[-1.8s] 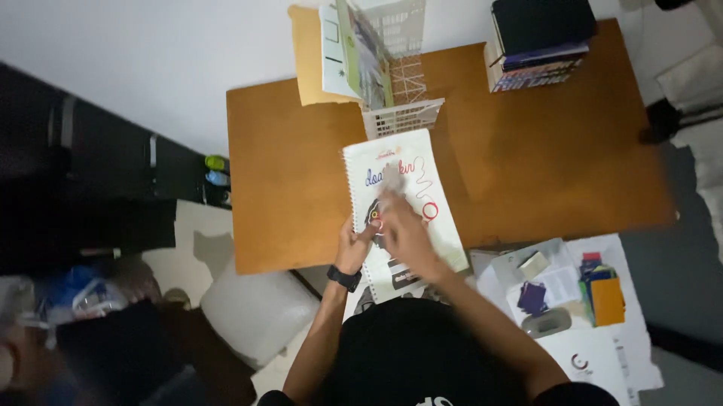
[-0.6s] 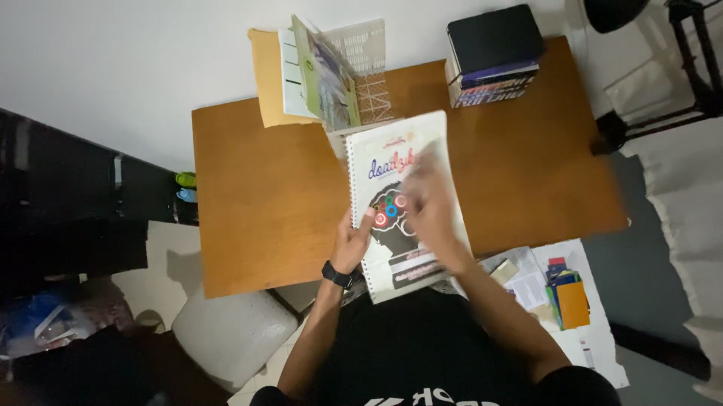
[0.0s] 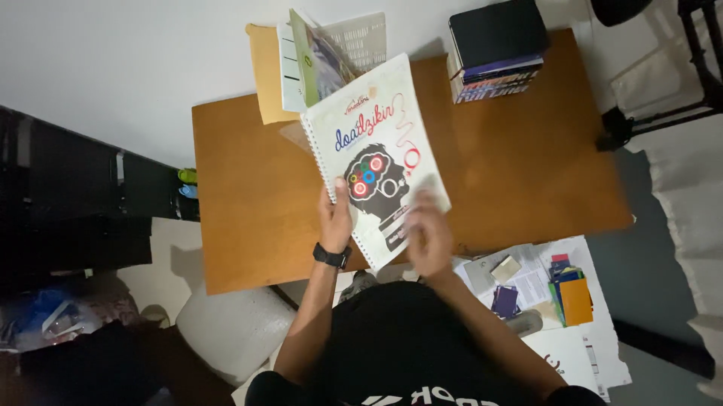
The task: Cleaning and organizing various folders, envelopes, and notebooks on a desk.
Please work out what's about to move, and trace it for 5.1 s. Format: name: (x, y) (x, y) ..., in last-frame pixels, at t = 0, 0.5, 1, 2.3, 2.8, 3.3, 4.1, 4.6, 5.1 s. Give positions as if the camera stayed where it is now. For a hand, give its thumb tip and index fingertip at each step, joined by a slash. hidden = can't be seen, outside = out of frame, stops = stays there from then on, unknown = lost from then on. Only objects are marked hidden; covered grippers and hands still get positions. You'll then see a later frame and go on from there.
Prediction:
spiral notebook with white illustrated front and blue back: (376, 160) (397, 183) (406, 212) (404, 202) (375, 148) (408, 169) (415, 201) (416, 206) (403, 200)
small grey wiping cloth: (425, 195) (390, 189) (429, 116) (427, 136) (401, 207) hidden hidden (388, 161) (410, 136)
left hand: (339, 183)/(348, 172) (358, 193)/(368, 185) (367, 209)/(377, 203) (366, 201)/(374, 193) (334, 168)/(348, 163) (389, 217)/(392, 204) (369, 211)/(375, 201) (377, 213)/(381, 199) (366, 209)/(371, 202)
right hand: (412, 223)/(410, 218) (383, 225)/(378, 225) (412, 156)/(415, 130) (411, 173)/(413, 158) (386, 236)/(388, 229) (381, 198)/(415, 152) (470, 181)/(470, 166) (391, 202)/(378, 187) (400, 176)/(394, 145)

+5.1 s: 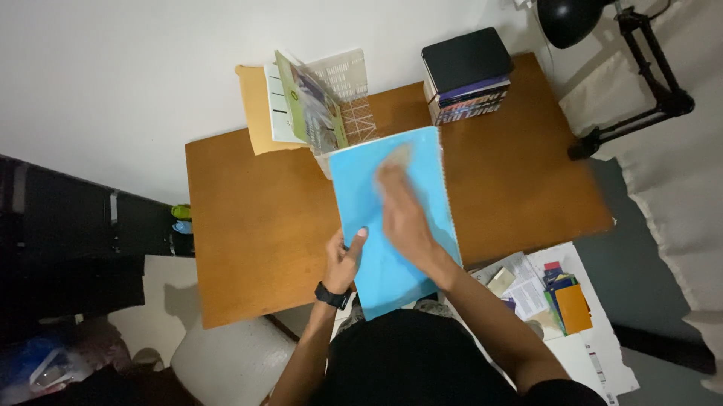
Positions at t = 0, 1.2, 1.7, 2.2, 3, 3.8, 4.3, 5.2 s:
spiral notebook with white illustrated front and blue back: (396, 220) (394, 209) (411, 231) (375, 192) (393, 217) (360, 193) (392, 221) (401, 181)
small grey wiping cloth: (398, 159) (364, 198) (365, 162) (386, 211) (436, 121) (343, 218) (389, 163) (395, 186)
left hand: (362, 231)/(367, 225) (358, 226)/(362, 229) (371, 238)/(376, 225) (344, 217)/(349, 212) (355, 236)/(362, 232) (327, 225)/(332, 218) (354, 235)/(360, 227) (364, 217)/(334, 186)
right hand: (392, 197)/(383, 168) (382, 229)/(364, 217) (389, 196)/(365, 182) (401, 245)/(383, 230) (435, 157)/(431, 129) (362, 249)/(345, 226) (390, 201)/(381, 179) (419, 223)/(423, 211)

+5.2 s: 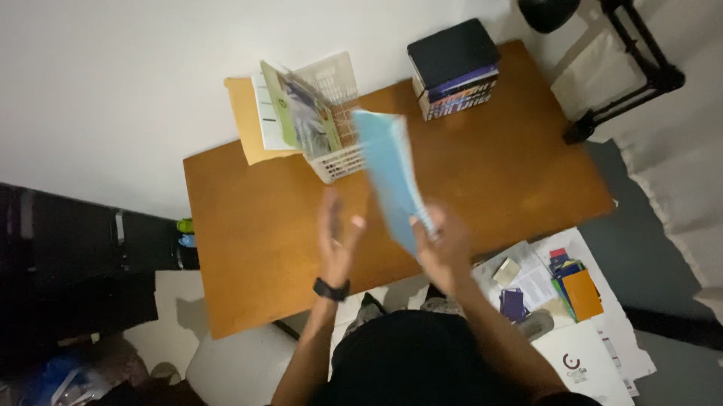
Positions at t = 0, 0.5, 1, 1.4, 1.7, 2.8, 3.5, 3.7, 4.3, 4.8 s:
spiral notebook with white illustrated front and blue back: (394, 183) (388, 213) (393, 237) (365, 198) (359, 179) (392, 202) (377, 212) (379, 200) (322, 215) (281, 220)
small grey wiping cloth: (387, 188) (391, 200) (417, 155) (399, 202) (364, 239) (410, 212) (441, 209) (447, 217) stops
left hand: (359, 221)/(328, 191) (355, 224)/(361, 207) (362, 236)/(367, 218) (338, 216)/(343, 199) (330, 201)/(335, 185) (386, 229)/(391, 224) (368, 234)/(363, 222) (375, 224)/(382, 228) (315, 216)/(278, 182) (258, 224)/(251, 206)
right hand: (414, 223)/(418, 211) (399, 234)/(385, 219) (422, 188)/(411, 166) (407, 242)/(399, 221) (383, 270)/(366, 254) (420, 245)/(415, 228) (432, 236)/(426, 220) (402, 298)/(399, 243) (369, 260)/(342, 240) (323, 270)/(305, 242)

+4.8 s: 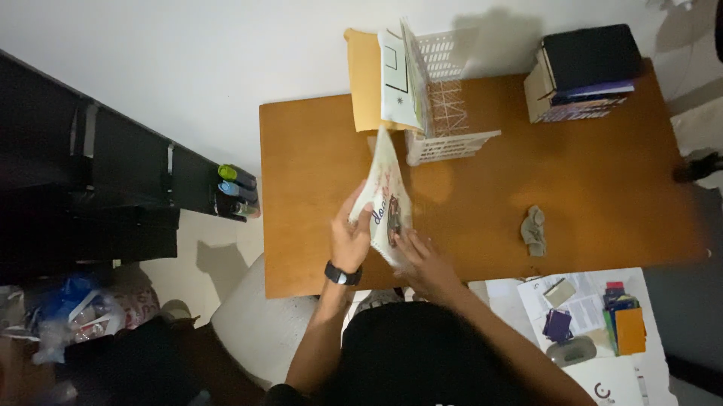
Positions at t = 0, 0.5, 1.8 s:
spiral notebook with white illustrated front and blue back: (386, 205) (367, 236) (354, 205)
left hand: (370, 206)/(365, 184) (336, 241)/(348, 223) (335, 231)/(320, 222)
right hand: (410, 266)/(400, 233) (400, 211)/(393, 200) (426, 131)/(431, 117)

